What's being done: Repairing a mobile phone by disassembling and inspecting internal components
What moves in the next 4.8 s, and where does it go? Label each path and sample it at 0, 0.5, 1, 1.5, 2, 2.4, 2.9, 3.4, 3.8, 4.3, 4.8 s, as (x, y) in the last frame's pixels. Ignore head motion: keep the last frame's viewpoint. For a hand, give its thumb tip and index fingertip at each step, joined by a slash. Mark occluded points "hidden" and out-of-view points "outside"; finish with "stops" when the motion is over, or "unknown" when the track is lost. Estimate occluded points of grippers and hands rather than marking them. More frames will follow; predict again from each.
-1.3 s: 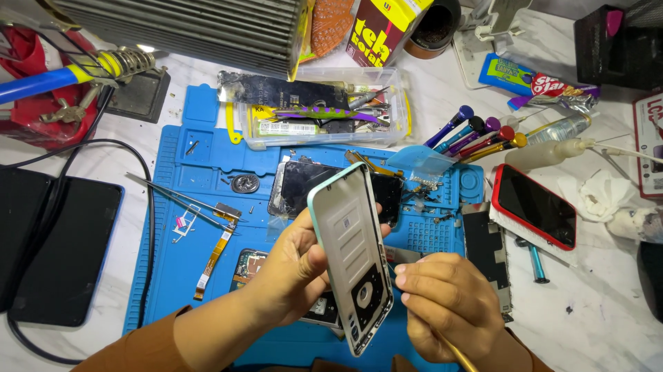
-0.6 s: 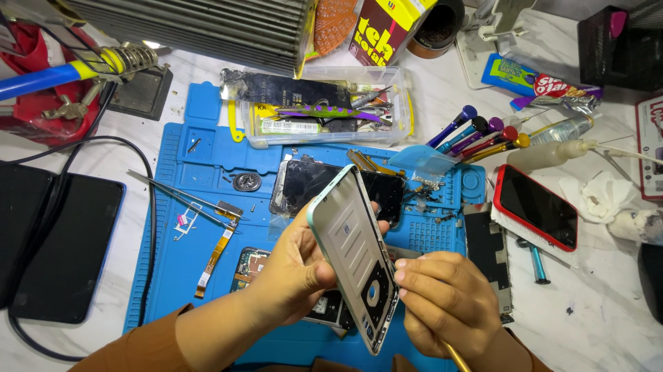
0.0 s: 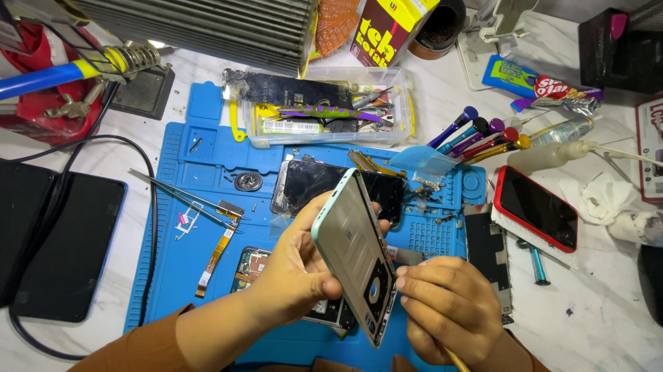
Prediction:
mint green phone back cover: (354, 255) (355, 257) (351, 255) (352, 255) (351, 255) (351, 255) (352, 258) (353, 258) (357, 265) (365, 277) (358, 272)
brass-handled craft knife: (435, 333) (435, 332) (438, 330) (437, 328) (473, 317) (439, 319) (453, 321) (463, 322) (464, 316) (463, 316) (447, 319)
left hand: (329, 290)/(354, 194) (330, 289)/(357, 198) (325, 272)/(348, 196) (326, 280)/(347, 192) (323, 278)/(344, 191) (326, 279)/(343, 190) (328, 284)/(349, 192) (331, 280)/(348, 190) (331, 277)/(348, 193) (336, 259)/(364, 211) (324, 249)/(357, 202)
right hand: (419, 303)/(404, 302) (414, 292)/(401, 294) (418, 295)/(404, 294) (415, 300)/(406, 295) (423, 286)/(426, 278) (410, 295)/(419, 286) (420, 292)/(423, 287) (425, 292)/(428, 288) (423, 288)/(432, 280) (421, 286)/(430, 277) (413, 290)/(420, 285)

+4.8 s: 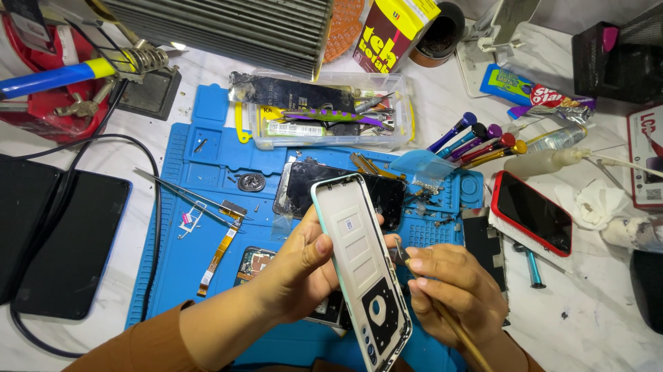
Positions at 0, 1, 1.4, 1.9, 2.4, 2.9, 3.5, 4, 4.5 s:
mint green phone back cover: (362, 270) (362, 266) (360, 264) (365, 261) (382, 253) (393, 255) (398, 260) stops
brass-handled craft knife: (448, 316) (462, 308) (446, 315) (440, 315) (455, 300) (461, 296) (461, 292) (463, 295) (462, 298)
left hand: (330, 246)/(360, 202) (332, 266)/(352, 190) (334, 275)/(351, 186) (366, 313)/(363, 199) (389, 305)/(354, 222) (396, 307)/(362, 219) (400, 314)/(368, 226) (401, 315)/(370, 226) (402, 319)/(370, 229)
right hand: (414, 288)/(421, 284) (420, 277)/(436, 275) (407, 285)/(417, 283) (409, 292)/(422, 291) (429, 263)/(437, 254) (431, 264)/(434, 261) (432, 260)/(436, 258) (431, 260)/(436, 260) (430, 263)/(435, 264)

